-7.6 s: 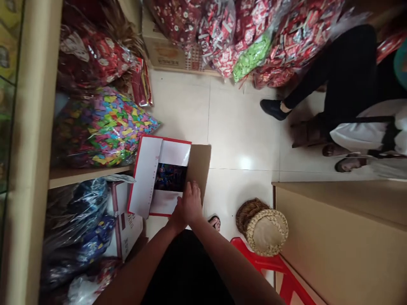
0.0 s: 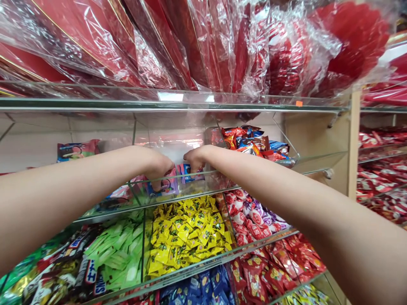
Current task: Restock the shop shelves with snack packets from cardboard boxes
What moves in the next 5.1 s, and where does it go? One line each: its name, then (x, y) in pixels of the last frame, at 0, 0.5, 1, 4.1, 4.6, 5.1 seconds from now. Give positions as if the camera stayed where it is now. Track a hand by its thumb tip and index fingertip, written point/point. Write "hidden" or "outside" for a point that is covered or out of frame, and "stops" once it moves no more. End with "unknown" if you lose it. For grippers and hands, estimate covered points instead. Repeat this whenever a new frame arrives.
blue and pink Oreo packet: (163, 184) (163, 185) (160, 183) hidden hidden outside
blue and pink Oreo packet: (193, 172) (191, 173) (185, 177) (191, 154) (193, 157) (181, 176)
right hand: (196, 180)/(194, 169) (190, 178)/(185, 165) (168, 185)/(172, 179) (192, 164)/(194, 157) (192, 168)/(192, 156) (144, 267)/(153, 265)

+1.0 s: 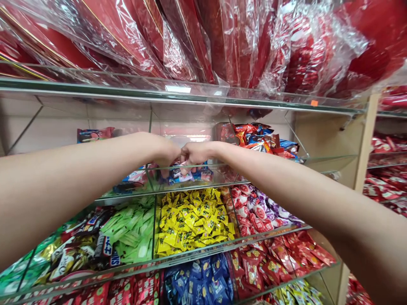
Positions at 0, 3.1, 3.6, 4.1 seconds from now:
blue and pink Oreo packet: (169, 172) hidden hidden (148, 293)
blue and pink Oreo packet: (194, 168) (200, 146) (202, 150) (193, 165)
right hand: (179, 174)/(182, 169) (201, 156)/(203, 150) (201, 160)/(201, 148) (163, 240)/(168, 240)

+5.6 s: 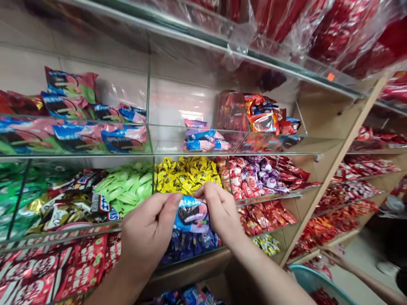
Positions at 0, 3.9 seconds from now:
blue and pink Oreo packet: (191, 213) (151, 246)
right hand: (207, 185)/(200, 200) (168, 210)/(171, 231)

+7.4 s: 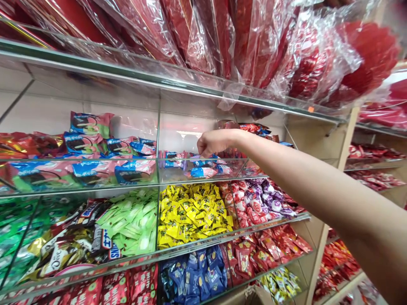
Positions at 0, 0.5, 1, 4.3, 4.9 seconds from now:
blue and purple Oreo packet: (203, 160) (218, 129) (208, 267) (169, 245) (197, 268)
right hand: (204, 160)/(205, 158) (226, 118)/(230, 123) (201, 236)/(200, 230) (178, 296)/(156, 269) (211, 233)/(217, 260)

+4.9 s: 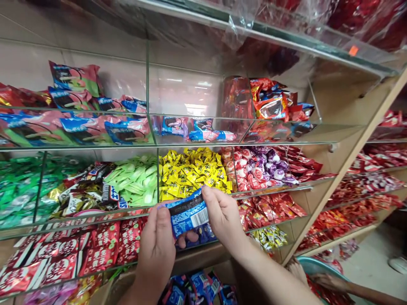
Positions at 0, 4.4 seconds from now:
blue and purple Oreo packet: (187, 217) (170, 120)
right hand: (203, 190)/(208, 213) (190, 118)/(197, 119)

